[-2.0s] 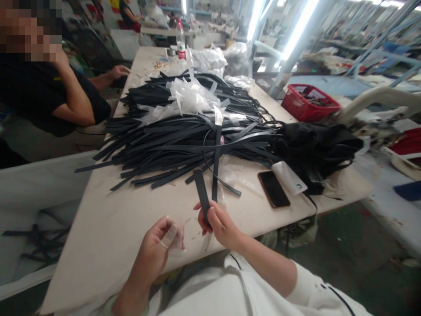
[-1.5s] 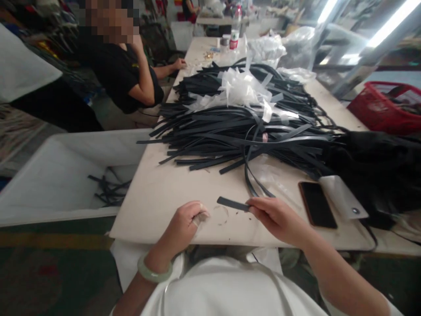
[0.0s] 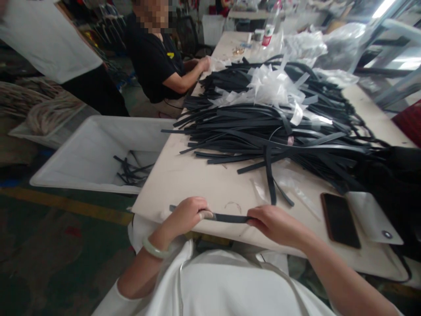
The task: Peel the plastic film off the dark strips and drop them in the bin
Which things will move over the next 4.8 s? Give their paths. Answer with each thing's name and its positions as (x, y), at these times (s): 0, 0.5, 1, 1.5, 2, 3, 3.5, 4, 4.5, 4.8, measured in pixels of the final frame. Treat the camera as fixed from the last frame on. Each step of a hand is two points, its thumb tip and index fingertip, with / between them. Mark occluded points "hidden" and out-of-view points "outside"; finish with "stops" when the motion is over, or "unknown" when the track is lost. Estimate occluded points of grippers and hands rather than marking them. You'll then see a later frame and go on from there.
dark flat strip: (268, 209) (242, 213) (226, 212) (197, 205) (229, 155) (184, 169) (143, 158) (115, 162) hidden hidden
clear plastic sleeve: (201, 215) (174, 193) (169, 200) (180, 203) (229, 155) (185, 169) (148, 160) (123, 162) hidden hidden
clear plastic sleeve: hidden hidden hidden hidden hidden (271, 193) (271, 193) (271, 193) (271, 193) (246, 200)
left hand: (218, 215)/(219, 219) (222, 209)/(223, 213) (222, 208)/(223, 211) (237, 213)/(239, 211) (190, 192)/(189, 203) (187, 161)/(192, 170) (143, 161)/(146, 159) (116, 160)/(121, 150) (155, 172)/(155, 163) (219, 193)/(219, 194)
right hand: (242, 221)/(246, 227) (238, 215)/(244, 222) (245, 214)/(251, 223) (251, 216)/(252, 223) (276, 197)/(273, 208) (225, 224)/(230, 233) (227, 204)/(225, 205) (240, 207)/(238, 203) (278, 210)/(285, 211) (247, 217)/(246, 220)

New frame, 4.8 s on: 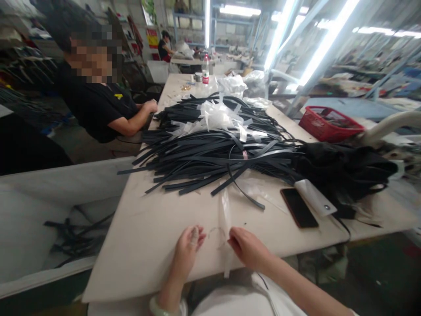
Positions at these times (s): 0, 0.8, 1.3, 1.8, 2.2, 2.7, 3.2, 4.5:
dark flat strip: (230, 155) (230, 155) (230, 155) (230, 155) (230, 155) (230, 155) (236, 172) (235, 173)
clear plastic sleeve: (226, 224) (234, 233) (178, 285) (198, 258) (201, 251) (183, 232) (186, 277) (192, 276)
left hand: (199, 226)/(199, 226) (229, 196)/(225, 199) outside (208, 231)/(202, 239) (199, 230)/(205, 233) (189, 225)/(185, 230) (203, 259)/(199, 262) (206, 258)/(203, 264)
right hand: (233, 239)/(232, 243) (243, 219)/(241, 227) (196, 216)/(193, 223) (189, 255)/(189, 268) (200, 243)/(200, 262) (238, 213)/(241, 211) (234, 229)/(236, 237) (204, 247)/(192, 245)

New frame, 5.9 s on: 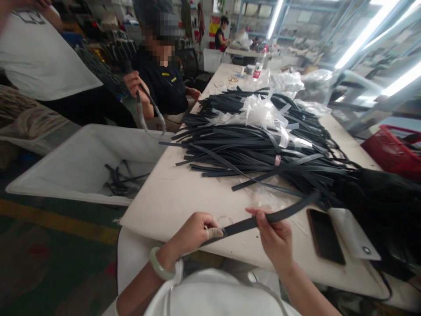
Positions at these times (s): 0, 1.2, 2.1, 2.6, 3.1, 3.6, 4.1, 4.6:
dark flat strip: (309, 198) (253, 170) (187, 187) (163, 175) (106, 153) hidden hidden hidden
clear plastic sleeve: (209, 236) (260, 167) (188, 186) (168, 177) (111, 157) hidden hidden hidden
clear plastic sleeve: hidden hidden hidden hidden hidden (263, 198) (267, 202) (224, 205)
left hand: (225, 234)/(221, 236) (196, 222)/(199, 231) (181, 182)/(196, 190) (170, 180)/(168, 174) (101, 142)/(100, 139) (162, 176)/(169, 168) (246, 206)/(244, 206) (229, 193)/(225, 198)

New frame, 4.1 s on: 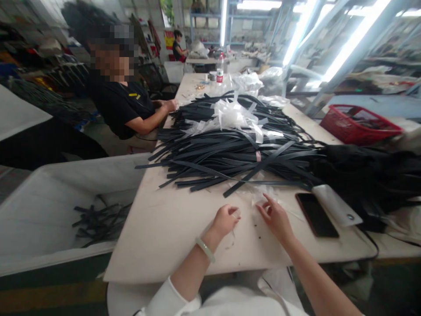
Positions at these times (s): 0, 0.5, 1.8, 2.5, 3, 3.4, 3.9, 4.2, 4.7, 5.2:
dark flat strip: (258, 167) (258, 167) (256, 167) (237, 194) (241, 196) (247, 201) (256, 206) (263, 208) (262, 219) (259, 201)
clear plastic sleeve: (260, 200) (220, 217) (188, 242) (183, 248) (190, 249) (195, 259) (209, 257) (221, 265) (225, 269) (224, 273)
left hand: (241, 211)/(240, 211) (222, 203)/(218, 208) (196, 232)/(193, 237) (189, 236)/(189, 251) (198, 238)/(195, 252) (208, 250)/(204, 259) (221, 247)/(217, 255) (237, 250)/(235, 255) (243, 261)/(236, 265) (242, 265)/(237, 267)
right hand: (259, 204)/(262, 194) (227, 262)/(226, 269) (224, 187)/(231, 189) (248, 210)/(244, 207) (229, 216)/(224, 211) (230, 218)/(216, 219) (244, 212)/(243, 233) (238, 227)/(244, 245) (239, 248)/(245, 258) (246, 245)/(229, 239)

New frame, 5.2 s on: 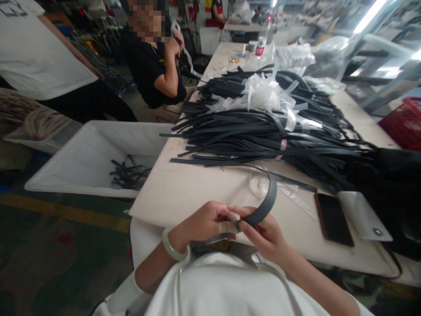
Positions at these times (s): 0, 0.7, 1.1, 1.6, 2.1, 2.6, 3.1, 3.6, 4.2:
dark flat strip: (272, 184) (300, 221) (227, 230) (211, 233) (253, 154) (198, 167) (193, 159) (182, 170) (96, 142)
clear plastic sleeve: (224, 232) (224, 232) (221, 232) (214, 231) (256, 152) (203, 173) (201, 159) (182, 170) (110, 147)
left hand: (241, 230)/(236, 232) (248, 228)/(242, 230) (249, 223)/(241, 227) (248, 227)/(242, 231) (215, 200)/(218, 210) (204, 165)/(211, 172) (192, 169)/(206, 175) (187, 159)/(187, 169) (98, 144)/(102, 134)
right hand: (249, 216)/(234, 207) (251, 213)/(243, 212) (258, 208)/(247, 203) (251, 223)/(255, 231) (292, 169)/(287, 177) (225, 209)/(229, 217) (239, 209)/(242, 221) (232, 226)/(236, 236) (185, 190)/(187, 198)

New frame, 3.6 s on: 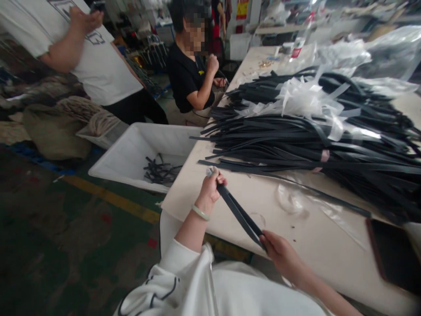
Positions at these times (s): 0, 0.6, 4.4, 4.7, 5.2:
dark flat strip: (212, 173) (148, 142) hidden hidden hidden
clear plastic sleeve: (212, 173) (156, 147) hidden hidden hidden
dark flat strip: (280, 177) (280, 177) (280, 177) (280, 177) (288, 167)
clear plastic sleeve: (291, 199) (291, 199) (241, 203) (228, 197) (227, 200)
left hand: (217, 163)/(216, 173) (148, 144)/(152, 135) (256, 201)/(240, 208) (235, 189)/(225, 201) (240, 195)/(233, 201)
right hand: (260, 238)/(264, 250) (214, 193)/(215, 201) (277, 197)/(274, 205) (357, 202)/(346, 198) (317, 198)/(321, 202)

